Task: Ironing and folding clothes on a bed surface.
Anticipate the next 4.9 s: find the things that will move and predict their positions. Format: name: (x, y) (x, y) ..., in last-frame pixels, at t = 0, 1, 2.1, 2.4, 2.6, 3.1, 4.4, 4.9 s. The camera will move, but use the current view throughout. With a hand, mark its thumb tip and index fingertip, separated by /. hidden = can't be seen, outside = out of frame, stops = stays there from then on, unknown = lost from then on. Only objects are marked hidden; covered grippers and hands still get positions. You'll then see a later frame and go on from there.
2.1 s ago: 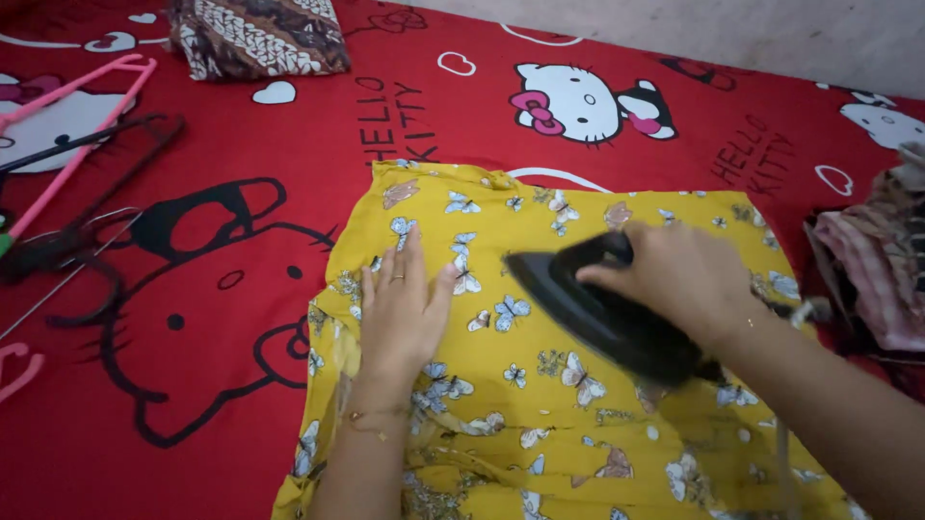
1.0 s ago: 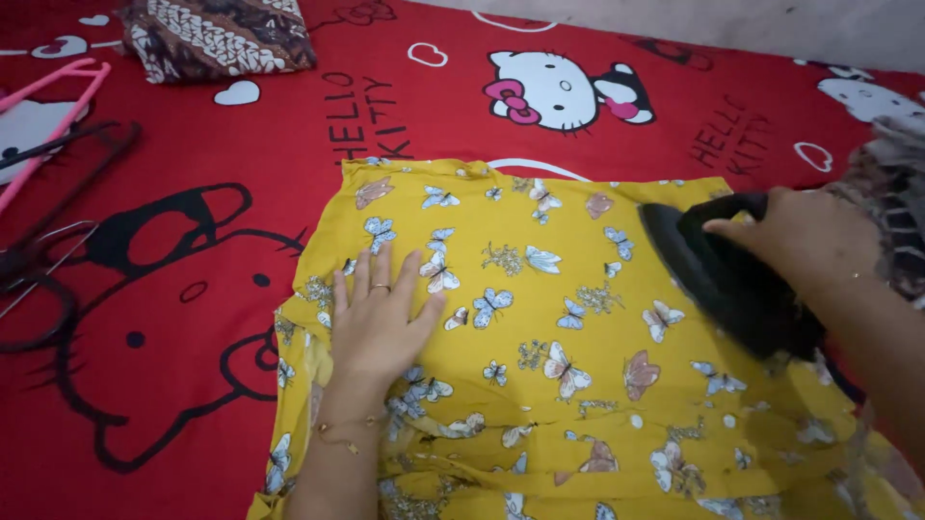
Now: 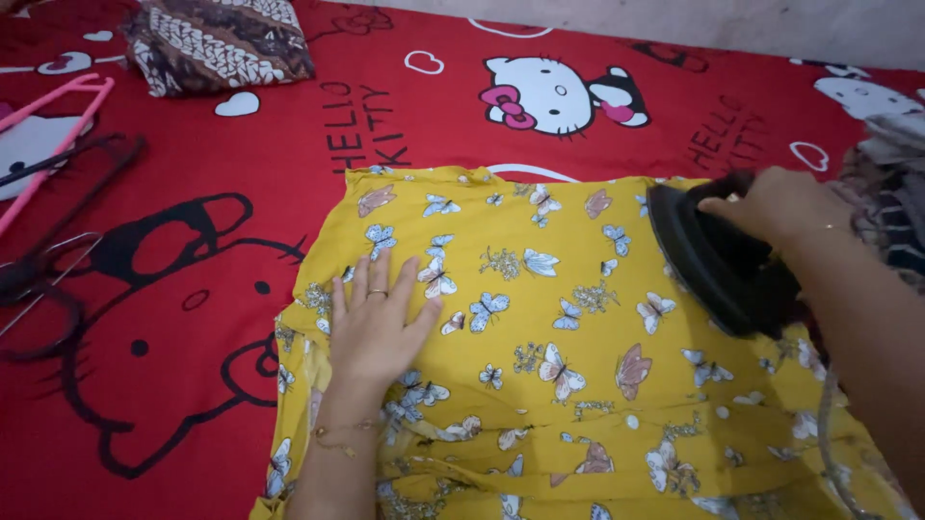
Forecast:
black clothes iron: (726, 257) outside outside outside outside outside outside outside
yellow butterfly-print garment: (538, 354) (538, 354) (569, 405) (581, 425) (562, 419) (563, 386) outside outside
left hand: (437, 301)/(410, 257) (423, 303)/(399, 264) outside/(295, 499) (278, 510)/(266, 479) (327, 436)/(305, 389) (389, 252)/(350, 232) outside (437, 470)/(414, 410)
right hand: (707, 207)/(765, 199) outside (812, 497)/(800, 458) (852, 480)/(842, 462) (792, 441)/(778, 413) (689, 258)/(672, 218) outside unknown

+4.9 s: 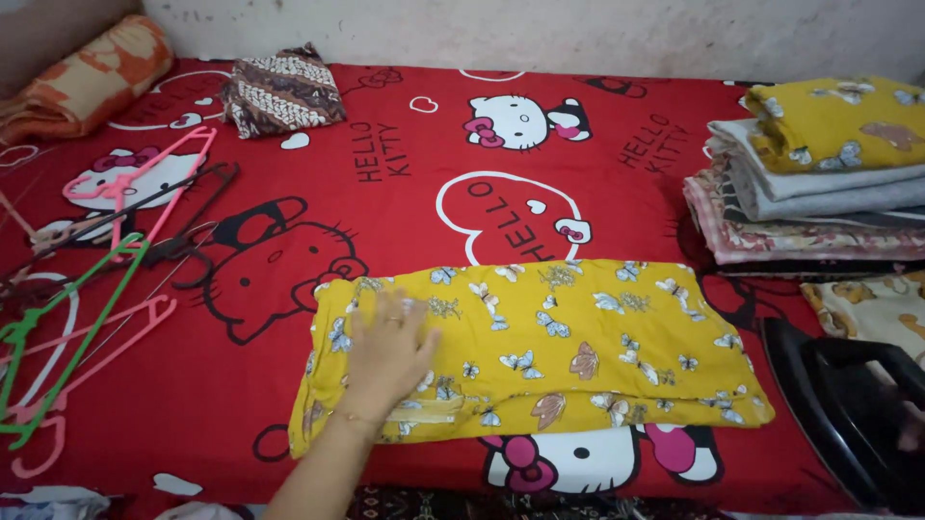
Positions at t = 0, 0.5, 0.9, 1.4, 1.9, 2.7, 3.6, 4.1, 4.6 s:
black clothes iron: (845, 402) (791, 402) (523, 355) (520, 346) (554, 370) (633, 334) (685, 323) (649, 413) (484, 312)
left hand: (432, 333)/(418, 302) (437, 325)/(423, 295) (434, 326)/(421, 296) (433, 326)/(421, 295) (434, 327)/(420, 295) (434, 326)/(421, 296) (434, 326)/(422, 295) (434, 325)/(421, 295) (415, 316)/(405, 290)

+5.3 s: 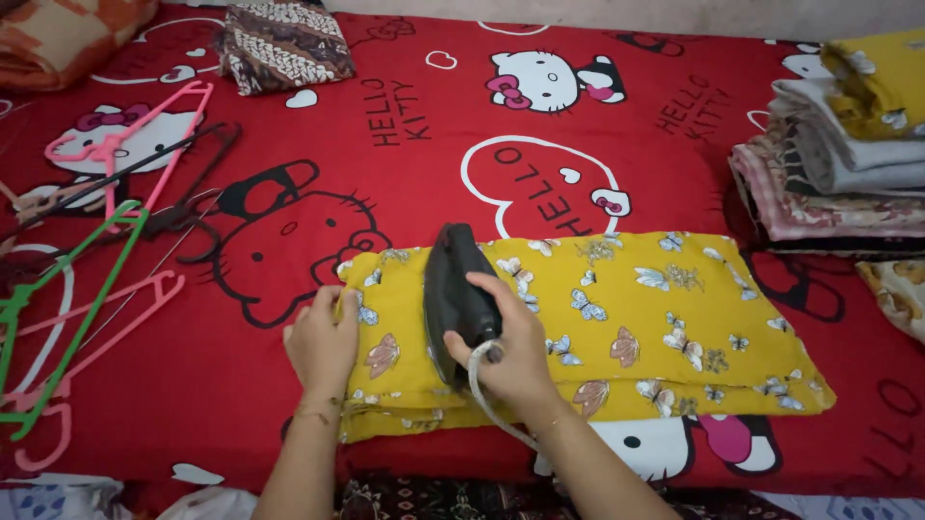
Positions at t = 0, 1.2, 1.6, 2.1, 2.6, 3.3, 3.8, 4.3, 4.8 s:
black clothes iron: (460, 303) (387, 339) (385, 324) (449, 318) (535, 339) (657, 332) (683, 314) (722, 266) (760, 321)
left hand: (355, 294)/(341, 297) (330, 292)/(318, 282) (332, 296)/(324, 285) (350, 302)/(349, 290) stops
right hand: (452, 339)/(475, 281) (384, 385)/(400, 319) (376, 366)/(393, 298) (433, 349)/(456, 294) (522, 370)/(551, 313) (636, 366)/(673, 315) (657, 345)/(692, 295) (699, 287)/(739, 247) (735, 356)/(782, 313)

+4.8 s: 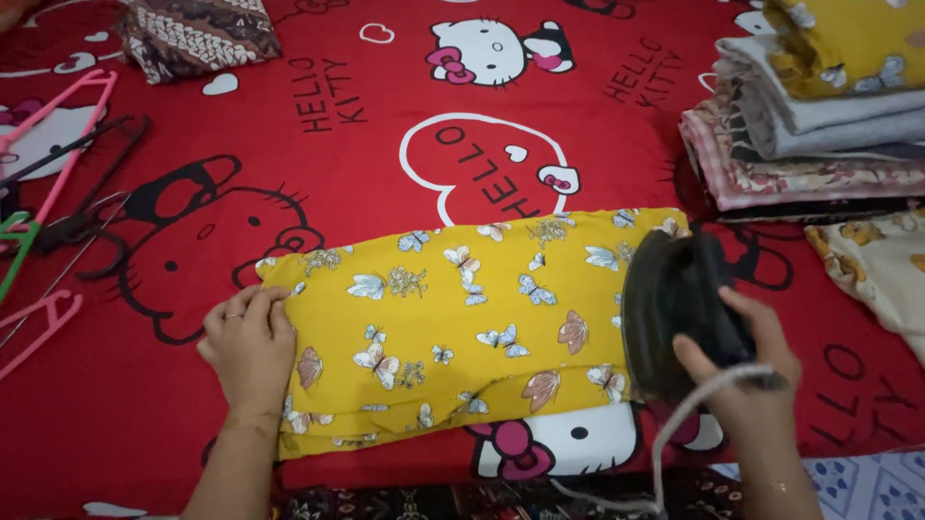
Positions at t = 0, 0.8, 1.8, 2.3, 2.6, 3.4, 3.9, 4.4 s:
black clothes iron: (684, 315) (548, 367) (886, 371) (861, 370) stops
yellow butterfly-print garment: (499, 324) (509, 340) (553, 325) (608, 301) (607, 309) (536, 393) (564, 355) (555, 326)
left hand: (280, 311)/(282, 296) (305, 440)/(305, 420) (379, 288)/(376, 271) (485, 288)/(490, 257) (424, 273)/(461, 244) (354, 419)/(374, 402) (547, 273)/(544, 237) (555, 309)/(559, 270)
right hand: (680, 338)/(724, 292) (570, 426)/(590, 358) (902, 412)/outside (904, 473)/outside (625, 451)/(640, 422) (647, 516)/(630, 510) (687, 341)/(697, 315) (552, 380)/(581, 329)

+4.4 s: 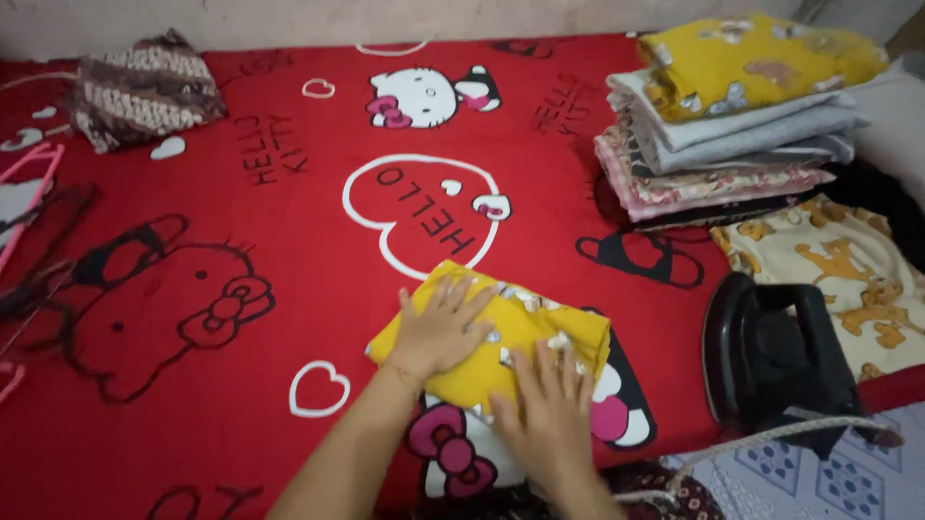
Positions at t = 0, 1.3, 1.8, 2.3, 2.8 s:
yellow butterfly-print garment: (494, 344) outside (756, 51) (753, 51) (735, 45)
left hand: (492, 328)/(495, 291) (402, 331)/(402, 310) (410, 322)/(409, 308) stops
right hand: (496, 396)/(520, 345) outside (856, 28)/(832, 13) (821, 57)/(837, 42) (825, 52)/(833, 18)

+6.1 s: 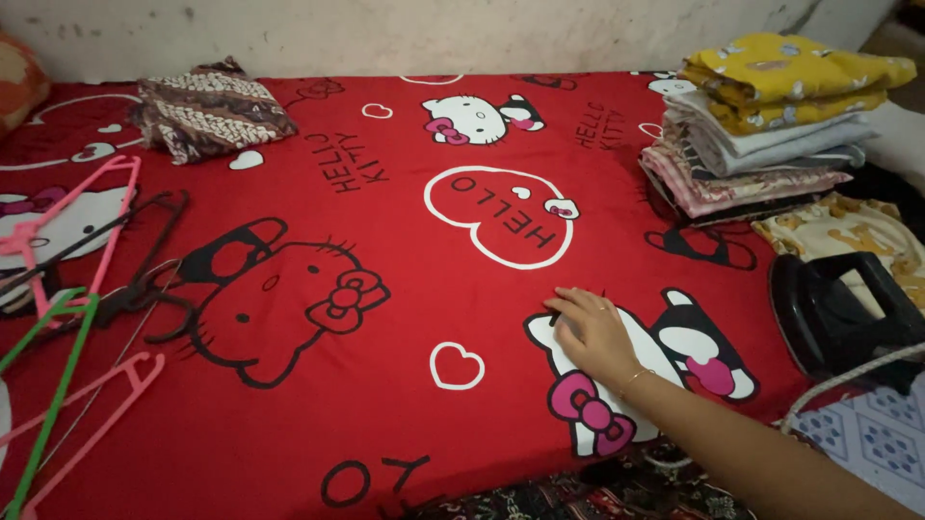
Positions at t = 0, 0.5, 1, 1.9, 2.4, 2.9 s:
blue tie-dye garment: hidden hidden (189, 269) (466, 330) (519, 344) (539, 291)
right hand: (560, 326)/(551, 302) (562, 323)/(552, 300) (562, 325)/(555, 305) (641, 402)/(628, 381) (648, 329)/(647, 289) (863, 255)/(852, 234)

